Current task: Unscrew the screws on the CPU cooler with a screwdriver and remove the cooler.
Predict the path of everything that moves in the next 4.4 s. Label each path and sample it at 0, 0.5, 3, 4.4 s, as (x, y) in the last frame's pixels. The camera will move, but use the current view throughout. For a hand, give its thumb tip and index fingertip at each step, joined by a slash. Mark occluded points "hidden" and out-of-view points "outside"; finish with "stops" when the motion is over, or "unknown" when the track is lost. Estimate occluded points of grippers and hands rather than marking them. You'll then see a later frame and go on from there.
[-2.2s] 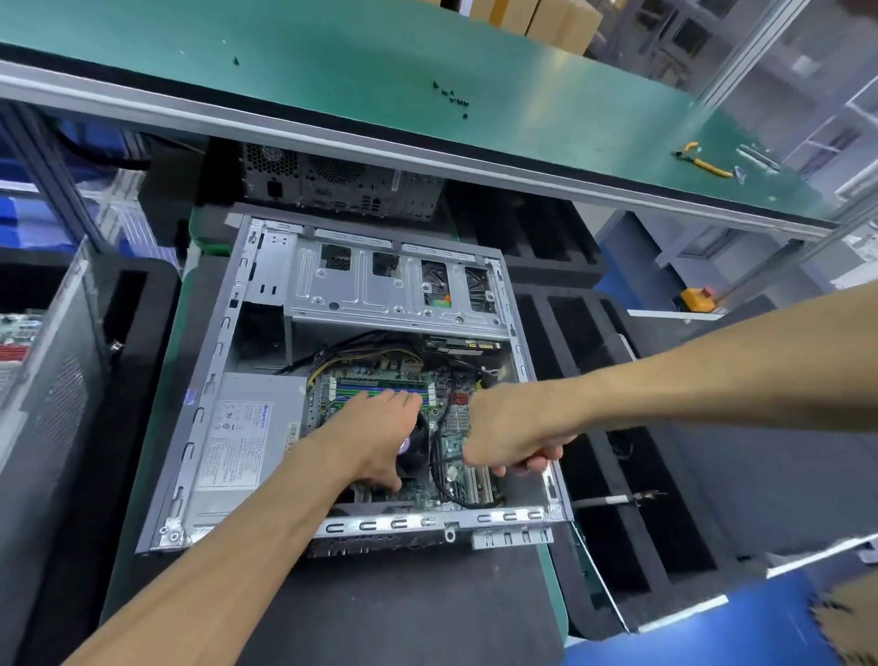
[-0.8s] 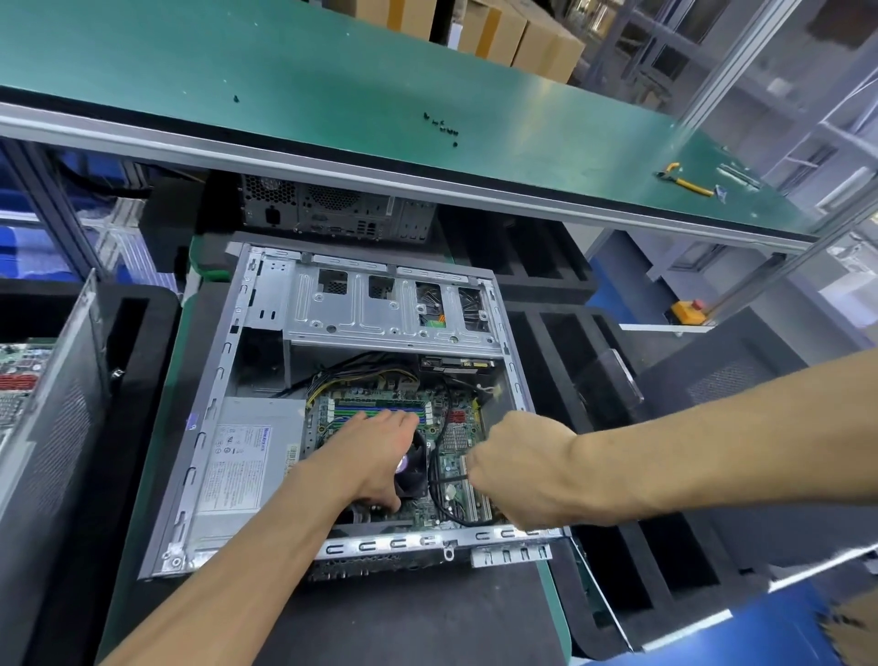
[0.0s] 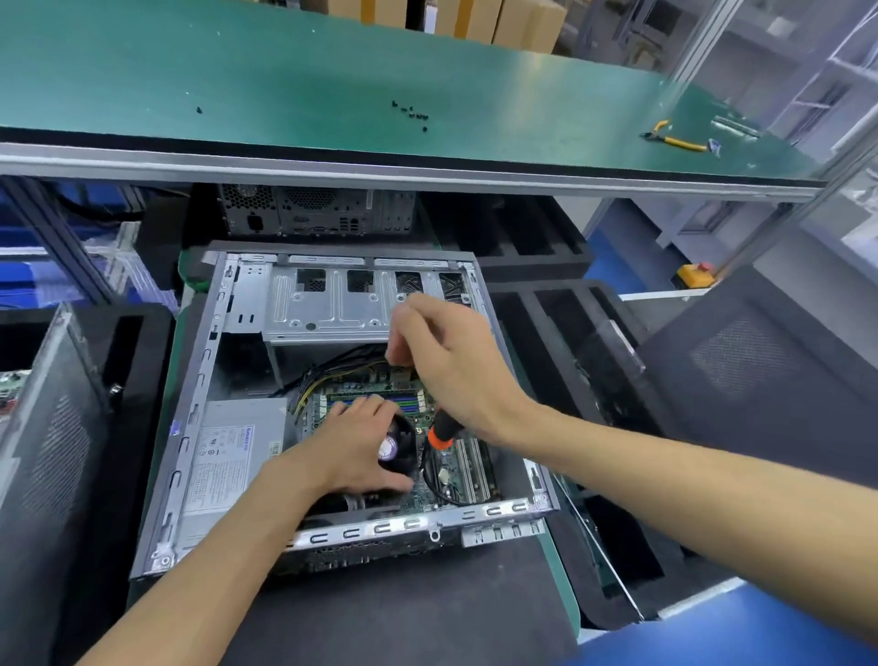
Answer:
orange and black screwdriver: (440, 435) (472, 413) (484, 443) (469, 455)
left hand: (416, 480)/(407, 401) (482, 442)/(466, 416) (484, 425)/(489, 425) (384, 484)/(391, 419)
right hand: (400, 306)/(400, 353) (487, 308)/(469, 346) (512, 424)/(511, 391) (479, 445)/(510, 453)

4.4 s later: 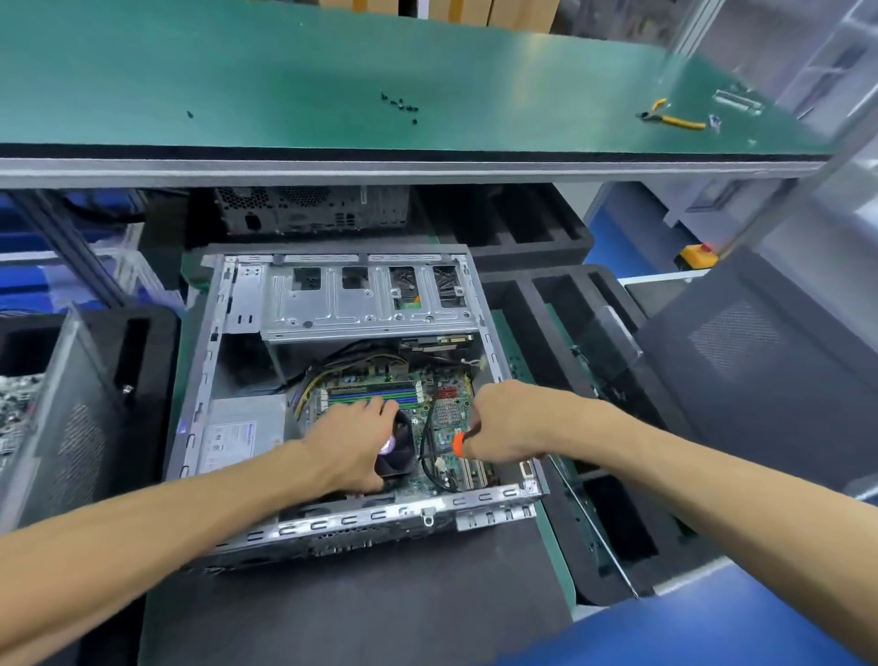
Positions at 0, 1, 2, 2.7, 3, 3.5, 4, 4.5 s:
orange and black screwdriver: (460, 444) (464, 426) (435, 406) (478, 434) (476, 438) stops
left hand: (384, 472)/(389, 410) (362, 475)/(366, 391) (354, 404)/(347, 410) (390, 472)/(385, 416) (391, 469)/(392, 408) (391, 472)/(392, 409) stops
right hand: (470, 434)/(498, 440) (461, 416)/(490, 410) (441, 397)/(456, 411) (483, 422)/(515, 441) (471, 430)/(502, 445) (474, 435)/(508, 450) (477, 431)/(508, 447) (491, 426)/(507, 458)

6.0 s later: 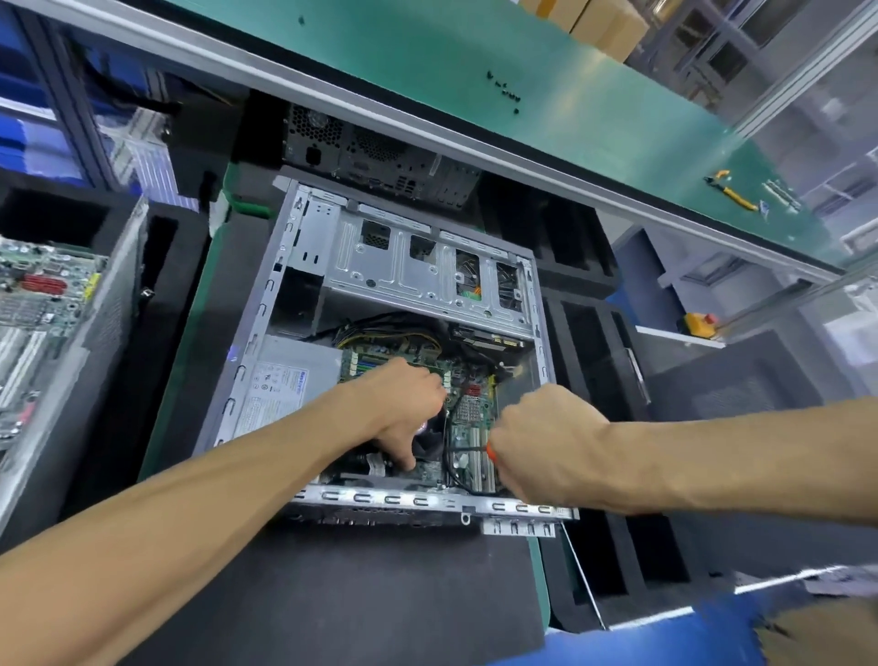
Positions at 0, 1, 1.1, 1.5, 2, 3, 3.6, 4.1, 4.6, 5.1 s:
orange and black screwdriver: (488, 450) (508, 455) (505, 451) (501, 461) (488, 451) (507, 456) (484, 457) (509, 456) (500, 461) (510, 456)
right hand: (508, 448)/(538, 460) (512, 444)/(525, 475) (506, 453)/(508, 470) (493, 456)/(512, 487) (502, 443)/(537, 469) (508, 448)/(520, 473) (523, 480)/(532, 490) (498, 451)/(511, 481) (539, 473)/(537, 481) (500, 455)/(516, 479)

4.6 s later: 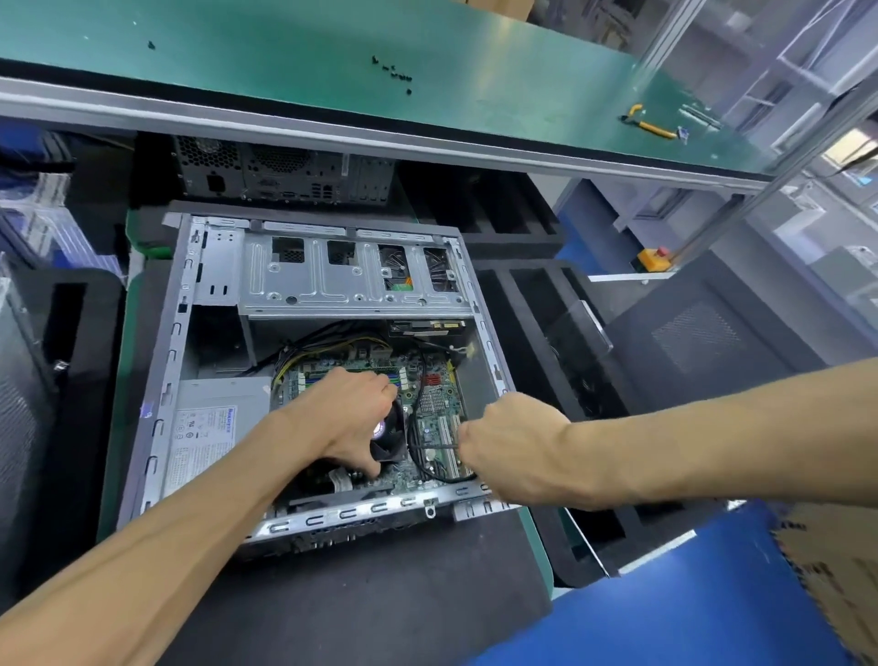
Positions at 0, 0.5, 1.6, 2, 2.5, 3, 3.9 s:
orange and black screwdriver: (457, 446) (461, 440) (464, 445) (451, 449) (460, 445) (448, 449) (435, 444)
left hand: (381, 474)/(375, 411) (377, 474)/(375, 412) (379, 475)/(375, 413) (379, 472)/(376, 410) (387, 471)/(388, 390) (391, 463)/(390, 379) (390, 465)/(393, 380)
right hand: (496, 449)/(497, 457) (454, 441)/(470, 462) (461, 442)/(471, 461) (488, 455)/(497, 465) (458, 447)/(472, 464) (485, 457)/(495, 465) (470, 449)/(470, 447)

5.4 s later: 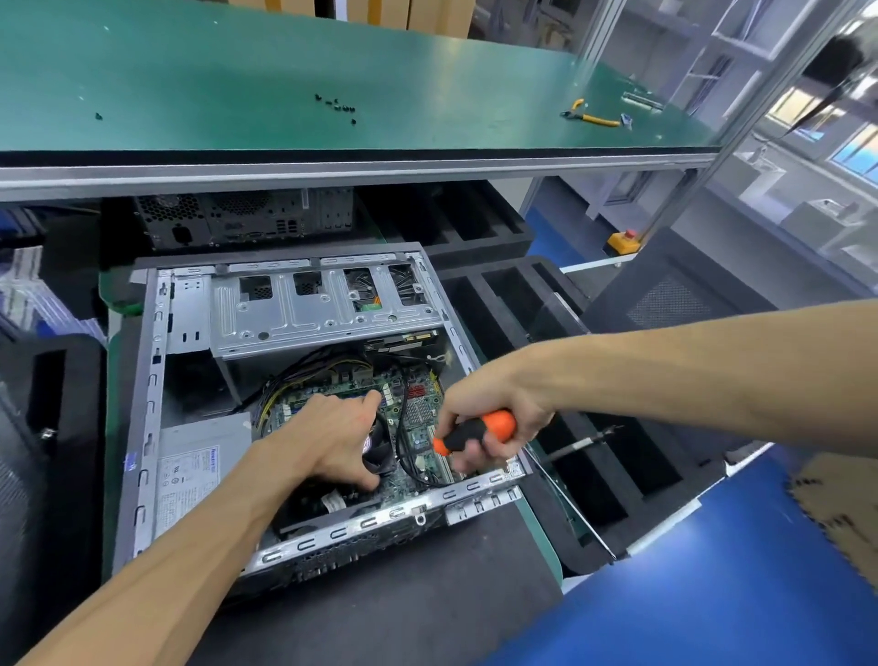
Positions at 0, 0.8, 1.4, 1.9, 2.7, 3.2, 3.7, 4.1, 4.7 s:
orange and black screwdriver: (443, 445) (455, 437) (460, 436) (453, 440) (452, 441) (454, 440) (452, 440) (445, 440) (433, 441)
left hand: (376, 482)/(364, 416) (374, 480)/(366, 412) (376, 485)/(388, 406) (378, 483)/(369, 418) (377, 484)/(368, 419) (378, 484)/(370, 418) (381, 487)/(377, 417) (380, 487)/(380, 410) (378, 486)/(372, 414)
right hand: (443, 442)/(457, 454) (466, 426)/(478, 446) (458, 425)/(497, 440) (451, 429)/(490, 453) (457, 428)/(484, 453) (456, 429)/(489, 453) (460, 435)/(461, 464) (438, 447)/(452, 453) (440, 440)/(451, 447)

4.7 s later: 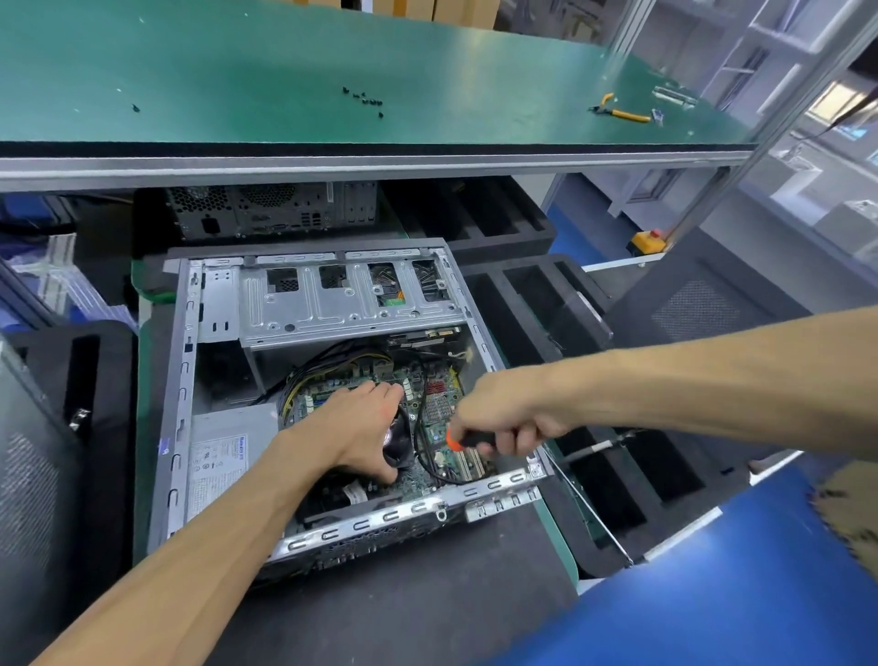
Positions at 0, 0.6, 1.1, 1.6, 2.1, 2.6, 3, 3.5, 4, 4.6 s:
orange and black screwdriver: (456, 438) (464, 438) (510, 404) (530, 423) (434, 342) (427, 329) (418, 322) (506, 300) (732, 323) (669, 303)
CPU cooler with black fan and metal heatsink: (388, 438) (388, 438) (382, 403) (386, 371) (394, 352) (390, 330) (371, 318) (476, 298) (663, 280) (648, 241)
left hand: (397, 479)/(393, 408) (401, 474)/(399, 396) (407, 439)/(395, 365) (408, 374)/(391, 317) (391, 313)/(370, 318) (329, 403)/(316, 420) (328, 369)/(317, 390) (498, 299)/(435, 226) (671, 301)/(613, 240) (654, 228)/(609, 230)
right hand: (463, 437)/(473, 445) (458, 427)/(473, 436) (513, 408)/(525, 417) (496, 422)/(488, 438) (388, 337)/(386, 352) (384, 326)/(384, 351) (380, 306)/(361, 328) (467, 295)/(459, 302) (729, 298)/(703, 326) (662, 281)/(628, 304)

